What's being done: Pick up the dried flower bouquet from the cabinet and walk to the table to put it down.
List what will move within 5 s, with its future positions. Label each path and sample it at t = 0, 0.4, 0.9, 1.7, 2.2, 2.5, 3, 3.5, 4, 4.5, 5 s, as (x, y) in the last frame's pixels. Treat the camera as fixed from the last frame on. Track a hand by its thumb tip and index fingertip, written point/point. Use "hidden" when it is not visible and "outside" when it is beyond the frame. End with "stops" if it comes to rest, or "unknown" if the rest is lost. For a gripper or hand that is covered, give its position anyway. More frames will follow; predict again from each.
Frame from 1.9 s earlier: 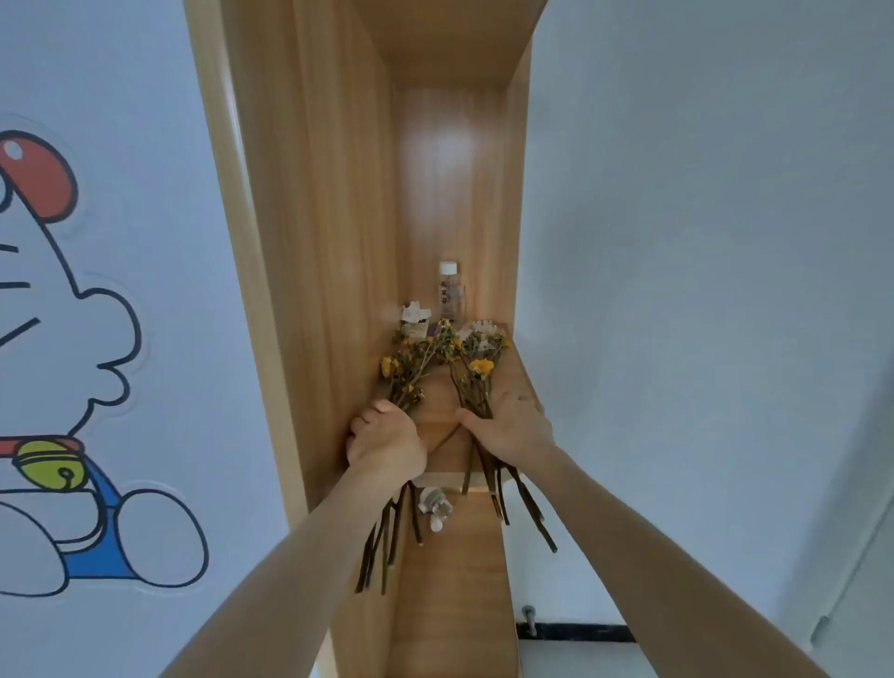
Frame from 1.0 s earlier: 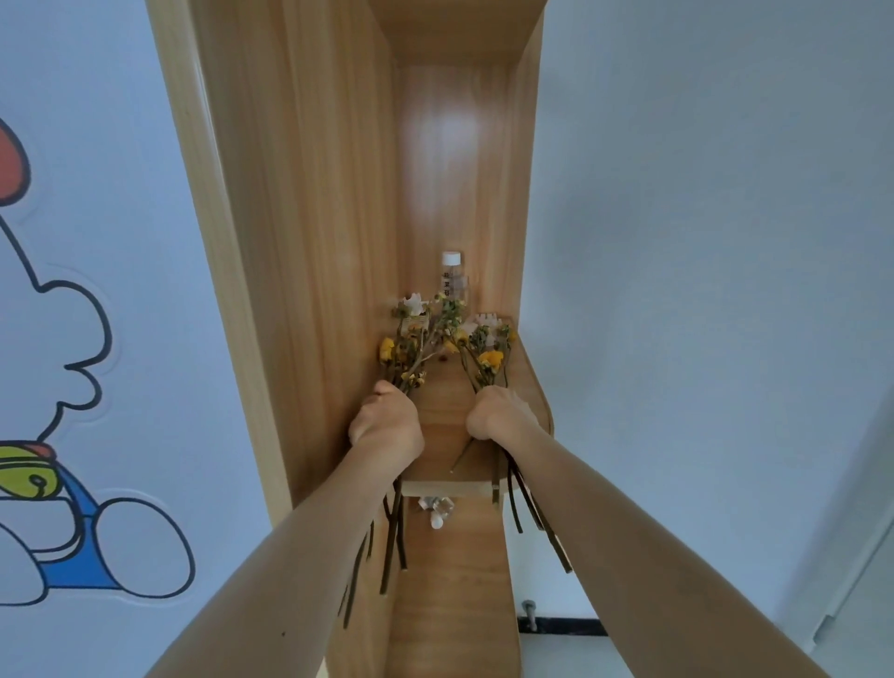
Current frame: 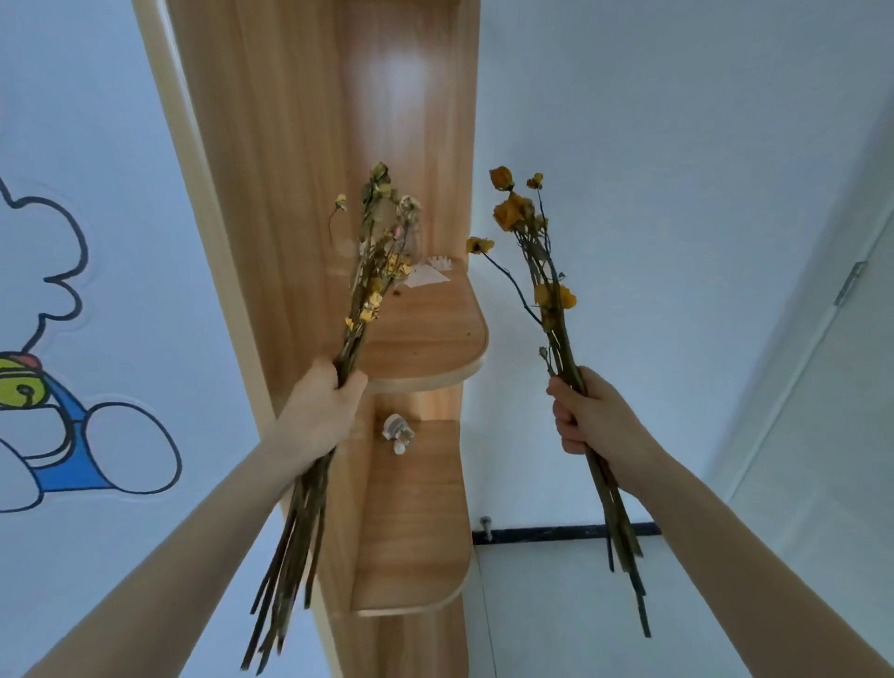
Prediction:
bunch of small dried roses: (339, 375) (299, 621) outside outside outside outside hidden hidden hidden hidden hidden
bunch of large orange dried roses: (570, 375) (645, 609) outside outside outside hidden hidden hidden hidden hidden hidden
left hand: (358, 369)/(349, 385) (302, 655)/(321, 654) outside outside outside outside unknown
right hand: (548, 383)/(551, 394) (646, 655)/outside outside outside outside unknown

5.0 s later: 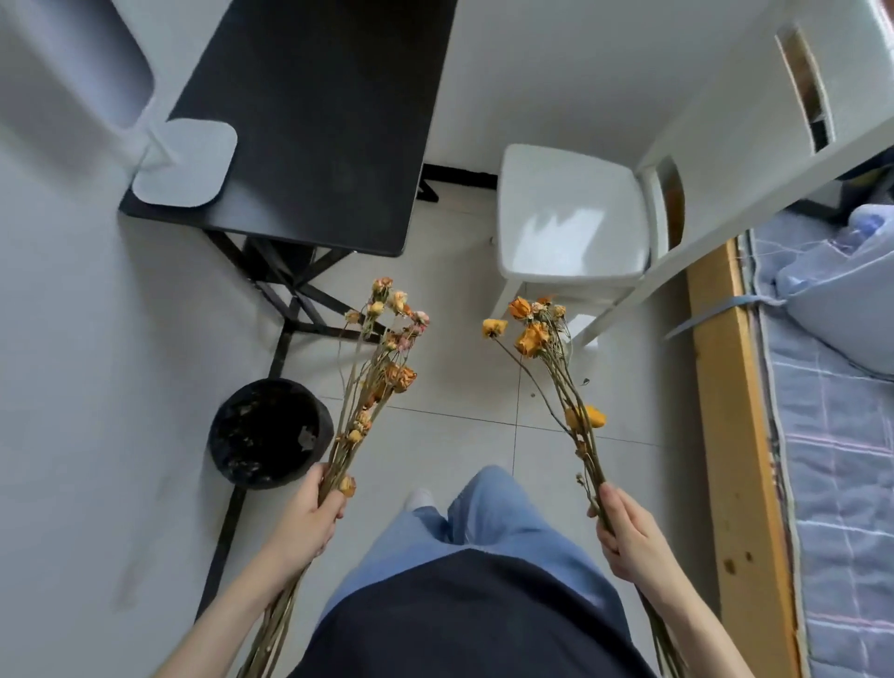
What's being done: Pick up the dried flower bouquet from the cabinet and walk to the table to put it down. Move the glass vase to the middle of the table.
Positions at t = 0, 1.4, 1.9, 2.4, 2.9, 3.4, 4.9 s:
bunch of small dried roses: (339, 461) (390, 107) (341, 75) (335, 14) outside outside outside
bunch of large orange dried roses: (592, 468) (544, 96) (473, 14) outside outside outside outside
left hand: (350, 485)/(349, 484) (401, 134)/(405, 126) (358, 94)/(359, 90) (353, 24)/(352, 25) outside outside outside
right hand: (600, 486)/(588, 520) (551, 100)/(552, 126) (482, 21)/(488, 48) outside outside outside outside

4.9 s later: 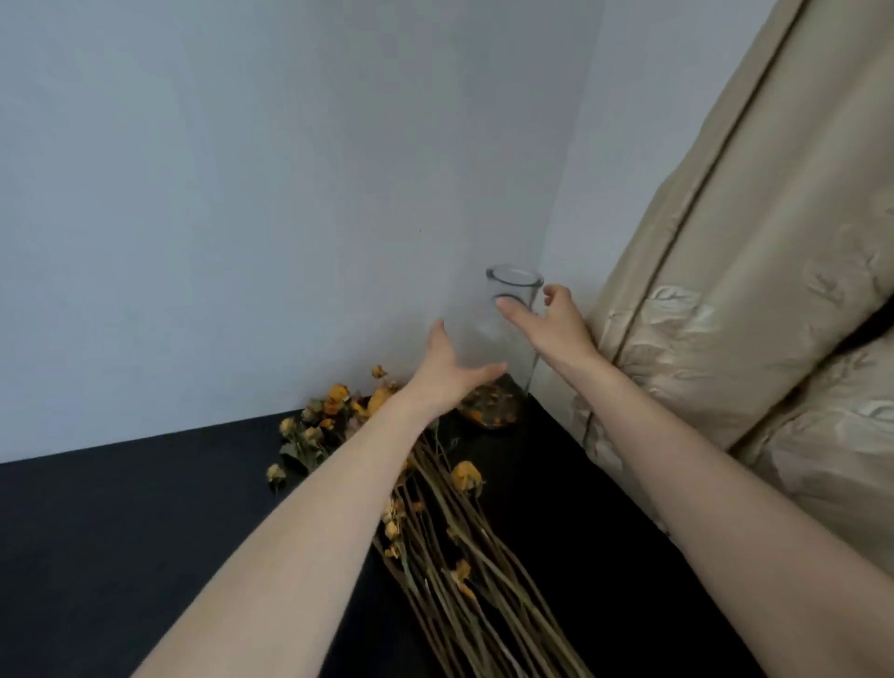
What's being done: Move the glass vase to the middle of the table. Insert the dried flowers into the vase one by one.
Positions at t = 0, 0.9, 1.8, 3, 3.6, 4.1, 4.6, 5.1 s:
clear glass vase: (499, 350) (459, 277) outside outside outside stops
long-stemmed large orange dried rose: hidden hidden hidden hidden hidden hidden (470, 572) (465, 505)
left hand: (509, 365)/(446, 319) (499, 324)/(413, 257) outside outside outside (411, 572)/(386, 577) (404, 571)/(412, 612) (382, 536)/(386, 563)
right hand: (498, 300)/(540, 288) (432, 205)/(469, 188) outside outside outside/(284, 610) (470, 534)/(475, 529) (456, 539)/(461, 538) (462, 476)/(460, 485)

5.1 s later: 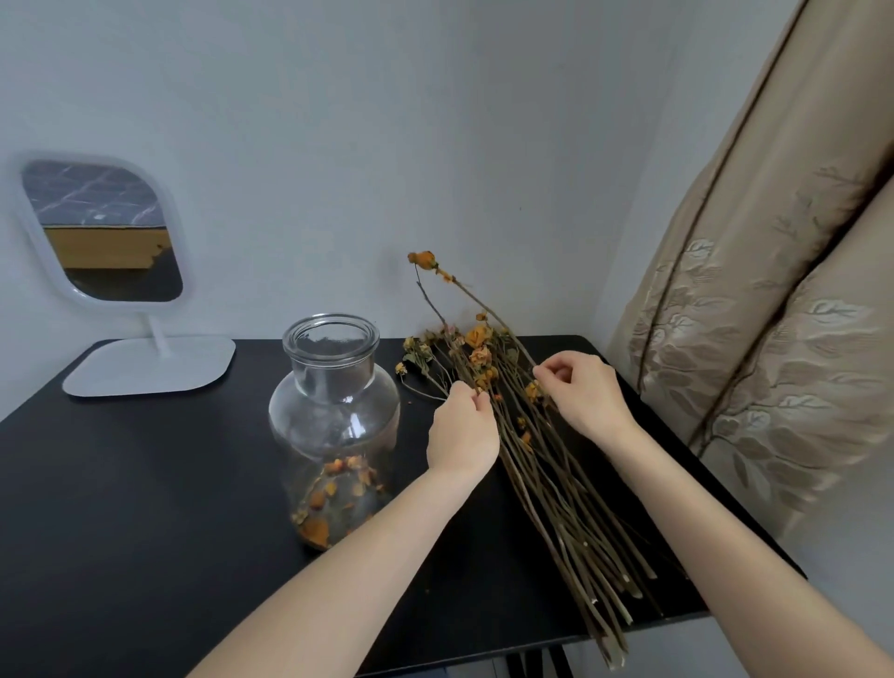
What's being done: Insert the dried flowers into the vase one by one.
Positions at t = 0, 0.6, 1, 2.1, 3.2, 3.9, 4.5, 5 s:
dark-stemmed small dried rosebud: (461, 377) (459, 245) outside (303, 233) (278, 276) stops
long-stemmed large orange dried rose: (536, 368) (567, 289) (492, 99) (386, 55) (315, 275) stops
short dried sprig with orange buds: hidden hidden hidden hidden hidden hidden (490, 439) (468, 417)
left hand: (481, 386)/(481, 404) (458, 245)/(471, 264) (272, 12)/(287, 22) (317, 238)/(330, 257) (277, 310)/(263, 328) (490, 429)/(481, 438) (488, 425)/(486, 449) (462, 395)/(463, 417)
right hand: (536, 363)/(534, 371) (559, 247)/(543, 254) (499, 84)/(478, 92) (405, 39)/(376, 39) (347, 296)/(350, 297) (537, 412)/(535, 412) (495, 418)/(507, 420) (498, 414)/(503, 426)

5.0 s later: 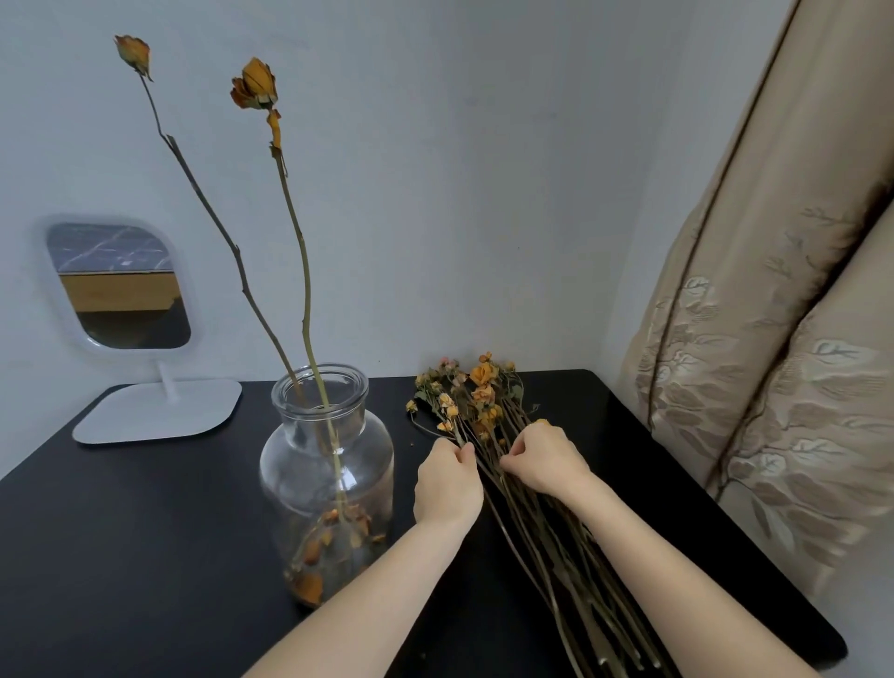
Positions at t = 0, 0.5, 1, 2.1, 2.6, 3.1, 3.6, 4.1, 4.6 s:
short dried sprig with orange buds: (468, 461) (476, 435) (483, 435) (245, 214) (284, 283) (303, 389) stops
long dried stem with pink buds: (510, 454) (525, 409) (542, 409) (414, 82) (405, 85) (407, 111) (407, 112) (360, 216) (335, 318)
left hand: (462, 437)/(463, 462) (468, 394)/(476, 414) (472, 376)/(484, 398) (129, 51)/(176, 101) (260, 222)/(287, 245) (266, 365)/(259, 360) (377, 428)/(311, 394) (342, 429)/(319, 399) (342, 426)/(329, 388)
right hand: (501, 456)/(507, 469) (521, 398)/(513, 406) (531, 399)/(524, 406) (401, 35)/(386, 37) (397, 30)/(379, 37) (400, 80)/(381, 84) (406, 76)/(383, 78) (358, 191)/(336, 194) (325, 321)/(321, 332)

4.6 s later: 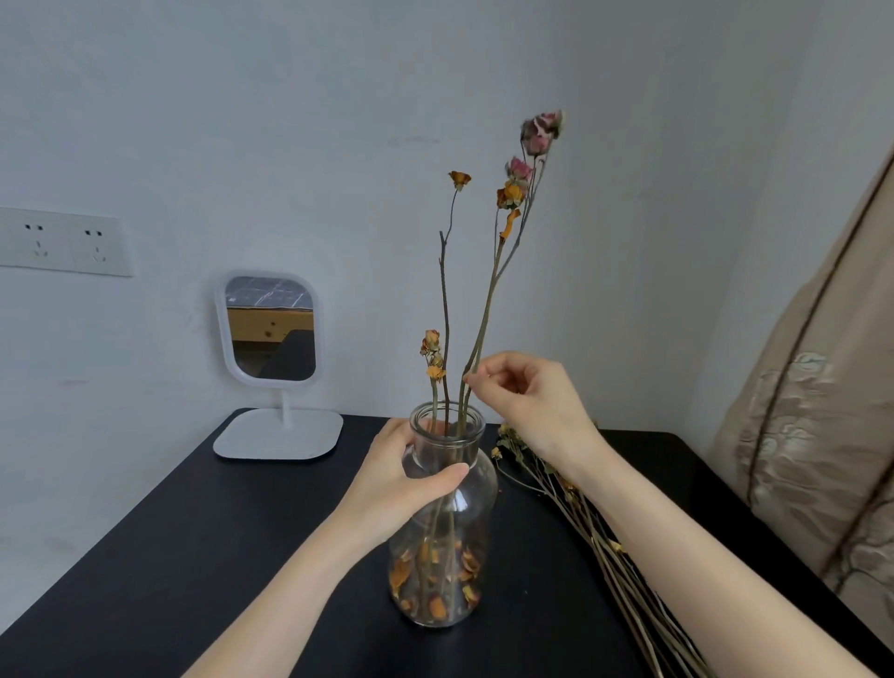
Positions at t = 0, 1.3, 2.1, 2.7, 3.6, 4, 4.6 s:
long-stemmed large orange dried rose: (476, 350) (476, 350) (483, 371) stops
long dried stem with pink buds: (471, 370) (481, 389) (475, 366) stops
branched dried stem with small buds: hidden hidden hidden hidden (605, 555) (589, 544) (554, 528)
left hand: (473, 465)/(463, 430) (476, 465)/(466, 423) (472, 463)/(456, 426) (460, 495)/(439, 452) (609, 545)/(595, 569) (585, 534)/(579, 559) (557, 524)/(555, 542)
right hand: (466, 373)/(466, 383) (470, 401)/(470, 409) (454, 392)/(470, 403) (508, 423)/(518, 436) (613, 536)/(625, 540) (592, 528)/(605, 540) (560, 514)/(576, 525)

